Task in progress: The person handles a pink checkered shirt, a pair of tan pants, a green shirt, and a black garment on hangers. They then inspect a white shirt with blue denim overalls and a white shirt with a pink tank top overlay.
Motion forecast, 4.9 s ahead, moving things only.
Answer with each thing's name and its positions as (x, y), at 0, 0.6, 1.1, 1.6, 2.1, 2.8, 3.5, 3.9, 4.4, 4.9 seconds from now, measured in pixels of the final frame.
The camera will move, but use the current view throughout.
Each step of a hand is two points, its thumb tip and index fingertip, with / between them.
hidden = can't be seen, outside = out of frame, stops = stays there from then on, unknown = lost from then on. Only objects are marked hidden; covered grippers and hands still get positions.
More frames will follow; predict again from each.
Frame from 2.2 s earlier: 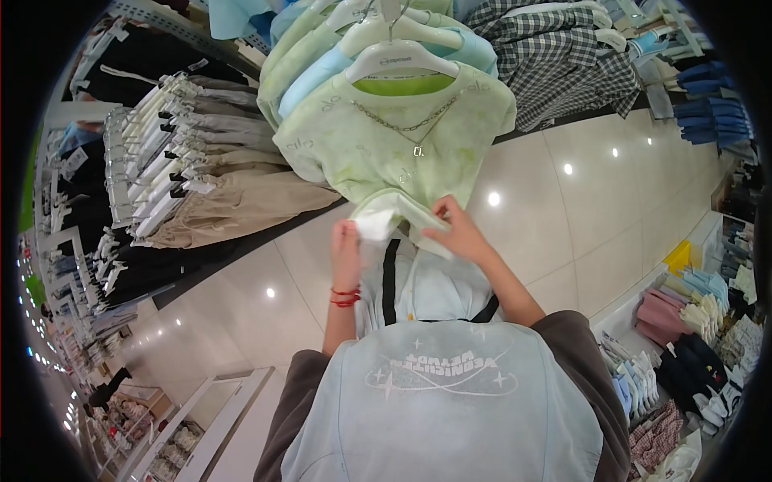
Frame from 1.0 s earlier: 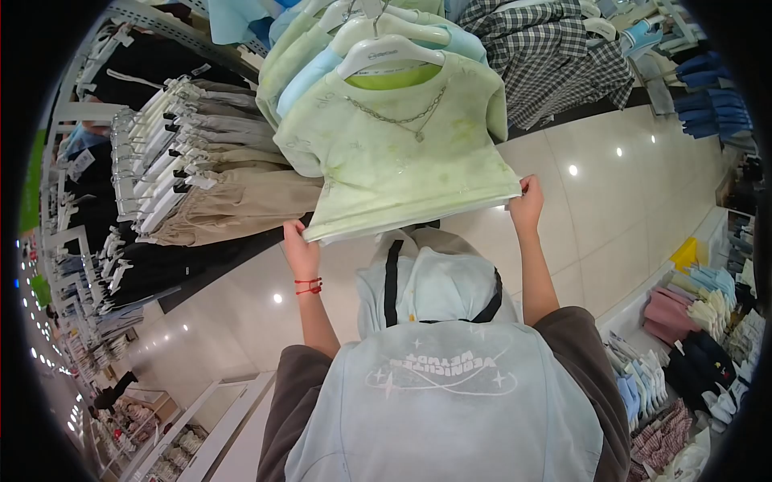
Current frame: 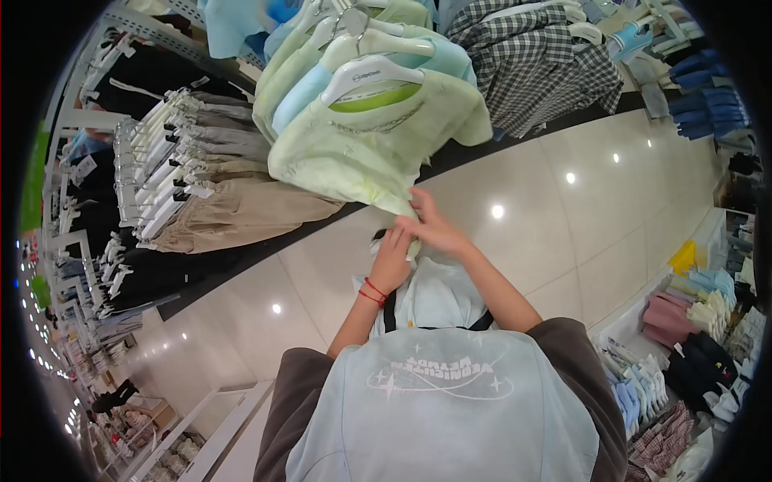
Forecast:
light green T-shirt with chain necklace on hanger: (376, 145) (406, 135) (357, 77) (249, 78) (427, 137) (489, 177) (356, 156) (319, 90) (249, 55) (284, 67)
black garment on clip hanger: hidden hidden hidden hidden (361, 143) (456, 221) (361, 220) (361, 200) (375, 195) hidden
left hand: (407, 252)/(413, 228) (356, 169)/(337, 146) (370, 186)/(351, 164) (333, 183)/(319, 156) (430, 268)/(438, 220) (433, 144)/(434, 119) (347, 170)/(334, 174) (318, 167)/(306, 153) (369, 153)/(351, 118) (332, 113)/(315, 99)
right hand: (401, 220)/(411, 193) (423, 236)/(423, 215) (359, 74)/(389, 39) (370, 47)/(371, 58) (576, 78)/(548, 109) (693, 232)/(652, 284) (546, 203)/(532, 250) (420, 191)/(431, 213) (368, 13)/(386, 26) (363, 22)/(364, 23)

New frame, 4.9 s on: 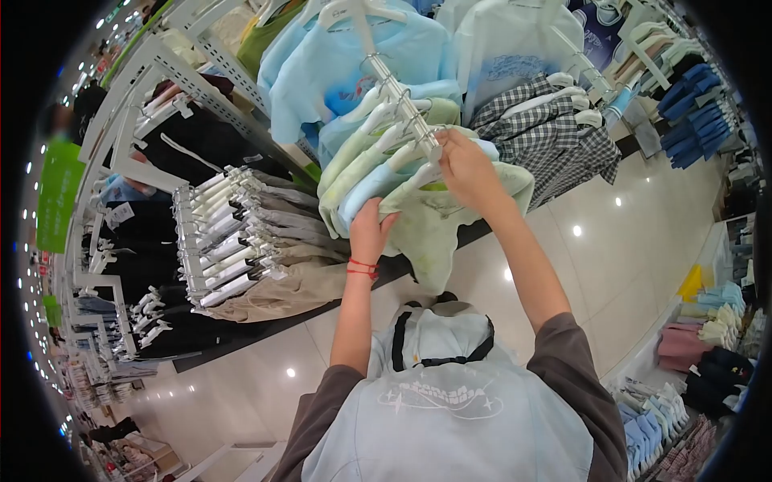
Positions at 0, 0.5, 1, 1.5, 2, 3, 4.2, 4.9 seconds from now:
light green T-shirt with chain necklace on hanger: (432, 223) (414, 238) stops
black garment on clip hanger: hidden hidden hidden hidden hidden hidden (403, 326) (417, 312)
light blue printed T-shirt on hanger: (380, 183) (365, 178) (372, 190) (380, 207) (384, 211) stops
left hand: (396, 214)/(381, 200) (356, 200)/(341, 185) (353, 228)/(366, 223) (367, 266)/(378, 256) (373, 280)/(383, 271) (406, 308)/(415, 305) (383, 318)/(389, 320) (408, 317)/(415, 308)
right hand: (437, 149)/(435, 146) (461, 169)/(458, 150) (476, 178)/(471, 159) (480, 222)/(477, 211) (492, 257)/(489, 253) (504, 283)/(496, 283) (484, 276)/(492, 270) (429, 312)/(434, 308)

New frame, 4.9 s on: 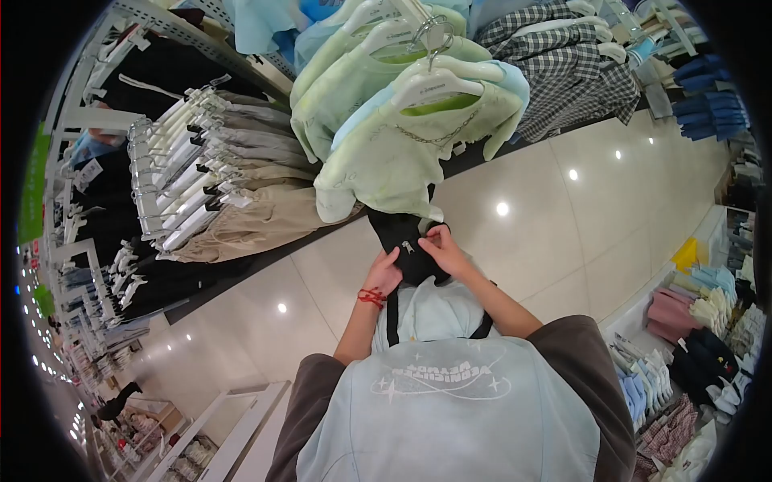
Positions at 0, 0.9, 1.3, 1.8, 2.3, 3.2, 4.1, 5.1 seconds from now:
black garment on clip hanger: (408, 241) (411, 241) (407, 227) (408, 240) (415, 239) (419, 234) (411, 241) (425, 178)
left hand: (396, 247)/(405, 237) (402, 246)/(397, 239) (405, 244)/(401, 240) (404, 243)/(404, 248) (399, 245)/(400, 249) (417, 261)/(414, 240) (408, 252)/(403, 249) (394, 242)/(393, 235)
right hand: (421, 242)/(426, 237) (427, 235)/(432, 235) (406, 245)/(409, 242) (417, 252)/(413, 234) (429, 244)/(423, 222) (422, 250)/(424, 242) (427, 229)/(435, 231) (467, 325)/(467, 326)

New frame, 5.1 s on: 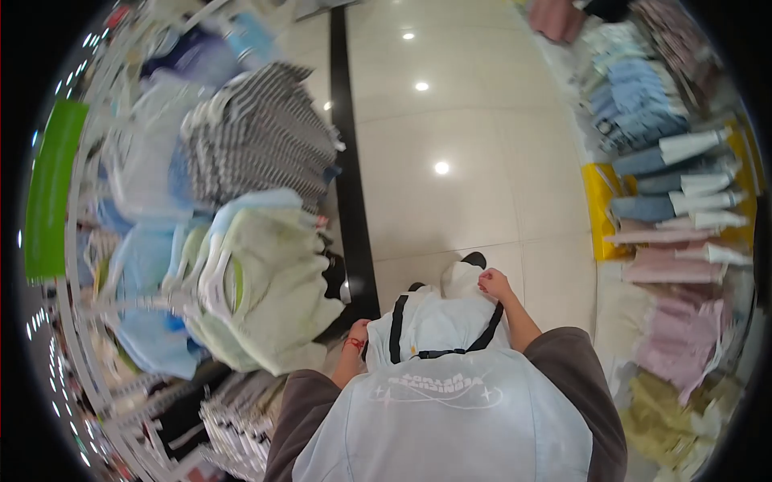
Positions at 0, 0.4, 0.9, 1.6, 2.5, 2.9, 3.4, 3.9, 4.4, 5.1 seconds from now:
white shirt with blue denim overalls: (669, 183) (669, 183) (669, 183) (679, 178) (656, 194) (659, 200) (652, 199) (654, 197) stops
left hand: (373, 322)/(370, 319) (453, 247)/(451, 247) (523, 193)/(522, 196) (710, 192)/(710, 180) (701, 168)/(696, 150) (698, 183)/(696, 183) (690, 165)/(685, 167) (693, 158)/(689, 150) (701, 152)/(699, 151) (696, 166)/(697, 169)
right hand: (477, 279)/(479, 278) (535, 290)/(534, 291) (576, 271)/(574, 272) (709, 200)/(711, 199) (713, 224)/(709, 221) (716, 229)/(713, 234) (700, 202)/(705, 212) (711, 192)/(714, 199) (718, 194)/(716, 193) (701, 186)/(698, 188)

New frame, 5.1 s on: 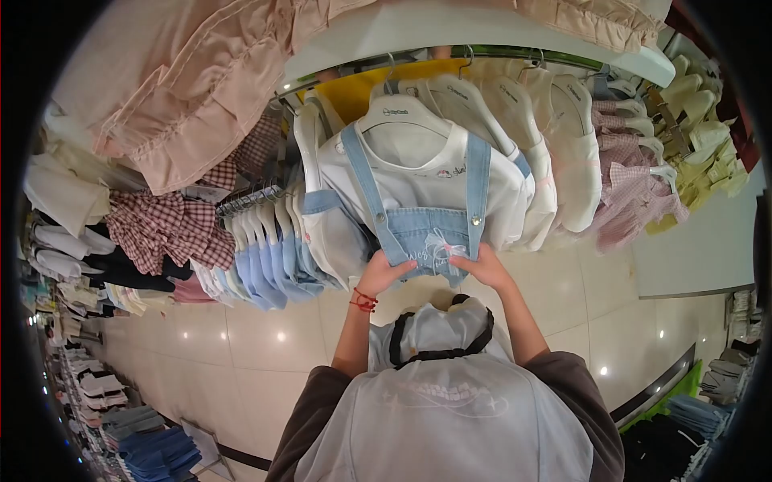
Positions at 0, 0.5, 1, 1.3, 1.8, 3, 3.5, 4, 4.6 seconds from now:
left hand: (413, 263)/(415, 249) (410, 287)/(414, 268) (377, 267)/(384, 254) (378, 269)/(385, 254) (398, 302)/(384, 284) (407, 289)/(403, 291) (402, 285)/(390, 285) (410, 298)/(418, 293) (419, 314)/(420, 305)
right hand: (452, 260)/(449, 247) (468, 243)/(460, 237) (469, 261)/(494, 246) (404, 300)/(401, 288) (403, 260)/(408, 265) (413, 298)/(422, 288) (426, 320)/(418, 308) (419, 315)/(414, 312) (412, 332)/(411, 331)

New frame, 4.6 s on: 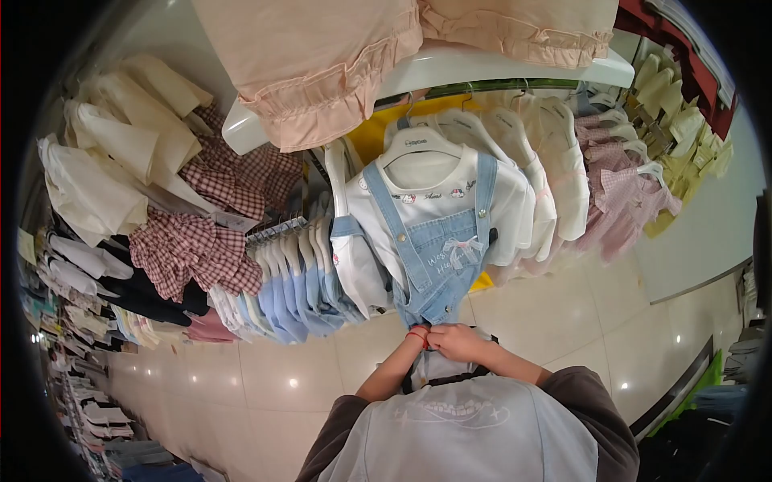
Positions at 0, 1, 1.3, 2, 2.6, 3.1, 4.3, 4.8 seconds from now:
left hand: (440, 338)/(440, 330) (403, 241)/(392, 231) (377, 181)/(364, 153) (353, 194)/(359, 172) (383, 192)/(371, 175) (407, 211)/(422, 171) (440, 212)/(431, 197) (393, 204)/(382, 209)
right hand: (438, 346)/(438, 345) (438, 337)/(438, 333) (439, 338)/(438, 335) (380, 203)/(385, 197) (431, 197)/(426, 193) (413, 201)/(410, 196) (442, 201)/(449, 190) (456, 190)/(458, 173)

